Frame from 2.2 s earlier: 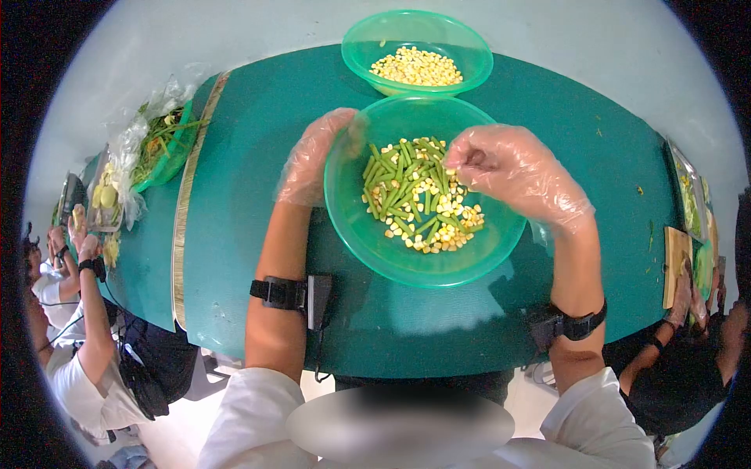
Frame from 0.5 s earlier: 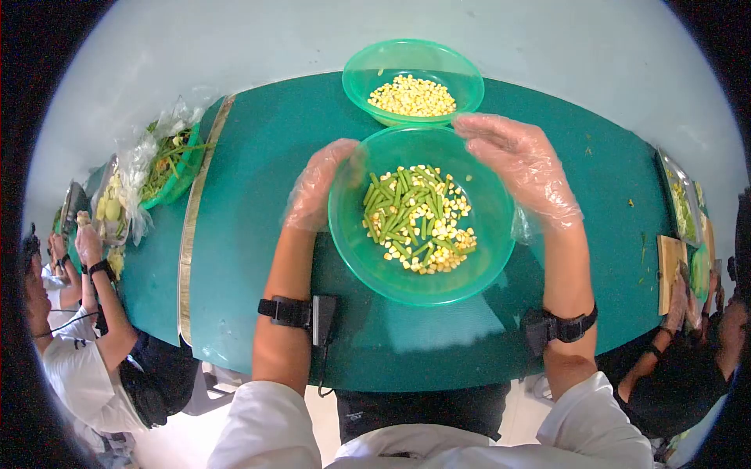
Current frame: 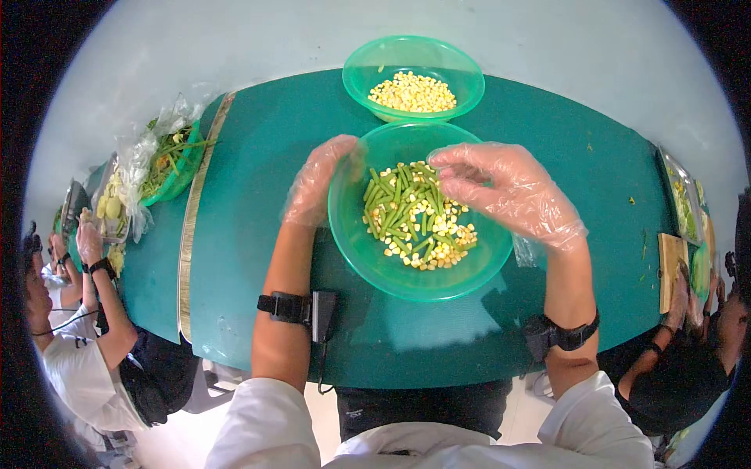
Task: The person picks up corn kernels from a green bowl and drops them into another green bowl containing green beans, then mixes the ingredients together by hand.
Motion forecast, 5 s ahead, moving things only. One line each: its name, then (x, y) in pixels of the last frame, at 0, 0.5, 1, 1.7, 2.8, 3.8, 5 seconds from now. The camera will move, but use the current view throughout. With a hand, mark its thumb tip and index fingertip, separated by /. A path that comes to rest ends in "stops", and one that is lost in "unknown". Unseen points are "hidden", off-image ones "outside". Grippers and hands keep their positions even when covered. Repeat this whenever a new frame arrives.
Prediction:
pinch of yellow corn kernels: hidden (446, 220) (431, 218) (447, 220) hidden hidden hidden
right hand: (449, 184)/(443, 166) (458, 225)/(454, 212) (441, 223)/(442, 217) (457, 221)/(459, 215) (454, 146)/(460, 113) (310, 374)/(261, 341) (326, 395)/(294, 378)

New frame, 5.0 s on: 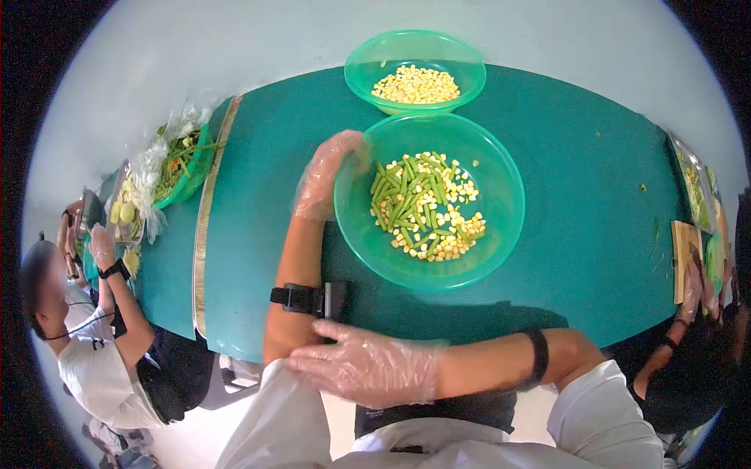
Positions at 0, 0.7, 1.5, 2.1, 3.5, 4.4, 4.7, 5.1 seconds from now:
right hand: (334, 386)/(303, 369) outside unknown

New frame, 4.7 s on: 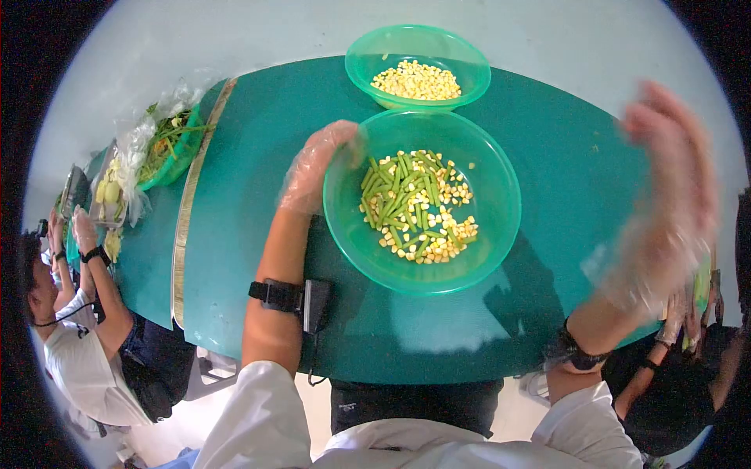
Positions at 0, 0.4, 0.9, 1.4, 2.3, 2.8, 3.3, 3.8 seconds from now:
pinch of yellow corn kernels: hidden hidden (441, 191) (442, 190) (450, 177) (440, 186) hidden hidden
right hand: (647, 138)/(640, 92) (455, 178)/(453, 169) (449, 193)/(453, 185) (453, 194)/(456, 189) (466, 182)/(464, 179) (456, 190)/(453, 189) (463, 140)/(448, 111) (427, 213)/(420, 202)

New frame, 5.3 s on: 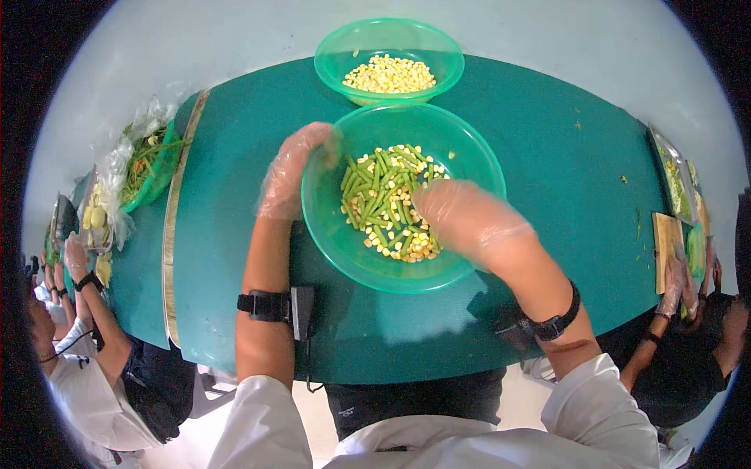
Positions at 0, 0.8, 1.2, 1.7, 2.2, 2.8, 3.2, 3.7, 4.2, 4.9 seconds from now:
pinch of yellow corn kernels: (418, 205) (405, 192) (411, 172) (417, 50) hidden hidden hidden hidden hidden hidden
pinch of yellow corn kernels: hidden hidden hidden hidden hidden hidden (419, 182) (427, 157) hidden hidden
left hand: (319, 130)/(334, 144) (321, 131)/(334, 144) (320, 130)/(333, 143) (319, 134)/(330, 147) (323, 137)/(329, 147) (316, 133)/(325, 131) (320, 136)/(329, 138) (320, 152)/(324, 135) (320, 132)/(331, 137) (318, 131)/(324, 130)
right hand: (438, 214)/(434, 212) (426, 198)/(417, 195) (426, 177)/(425, 172) (420, 44)/(421, 39) (418, 56)/(413, 42) (448, 163)/(444, 159) (437, 187)/(437, 187) (434, 156)/(438, 155) (518, 60)/(498, 59) unknown

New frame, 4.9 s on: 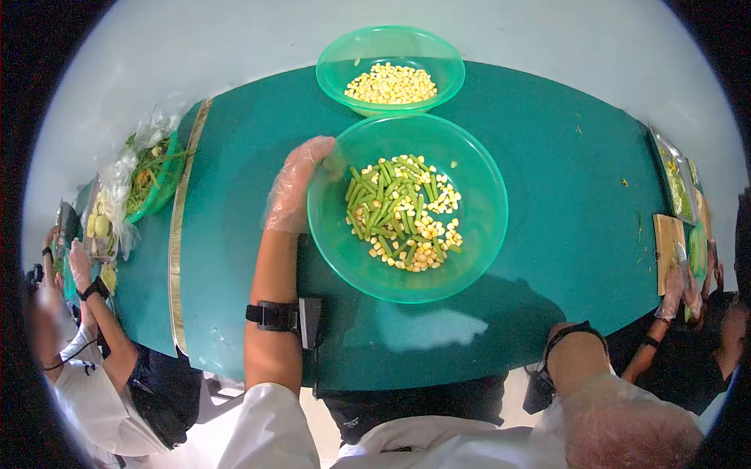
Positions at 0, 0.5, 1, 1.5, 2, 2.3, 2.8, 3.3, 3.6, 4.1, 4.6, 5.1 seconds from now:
pinch of yellow corn kernels: hidden hidden hidden hidden hidden hidden (421, 213) (415, 208) (421, 195) (426, 115) hidden hidden
left hand: (322, 144)/(328, 142) (322, 141)/(331, 144) (324, 153)/(327, 145) (321, 145)/(330, 145) (319, 149)/(330, 146) (322, 156)/(328, 147) (325, 155)/(328, 142) (325, 147)/(333, 146) (332, 168)/(325, 140) (327, 152)/(330, 145) (325, 145)/(336, 158) (325, 145)/(337, 155)

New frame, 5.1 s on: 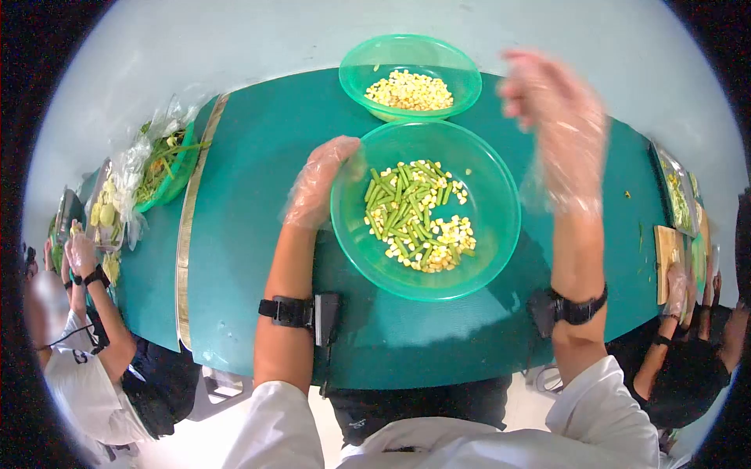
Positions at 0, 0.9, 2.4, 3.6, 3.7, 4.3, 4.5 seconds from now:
pinch of yellow corn kernels: hidden hidden (427, 219) (457, 89) hidden hidden hidden

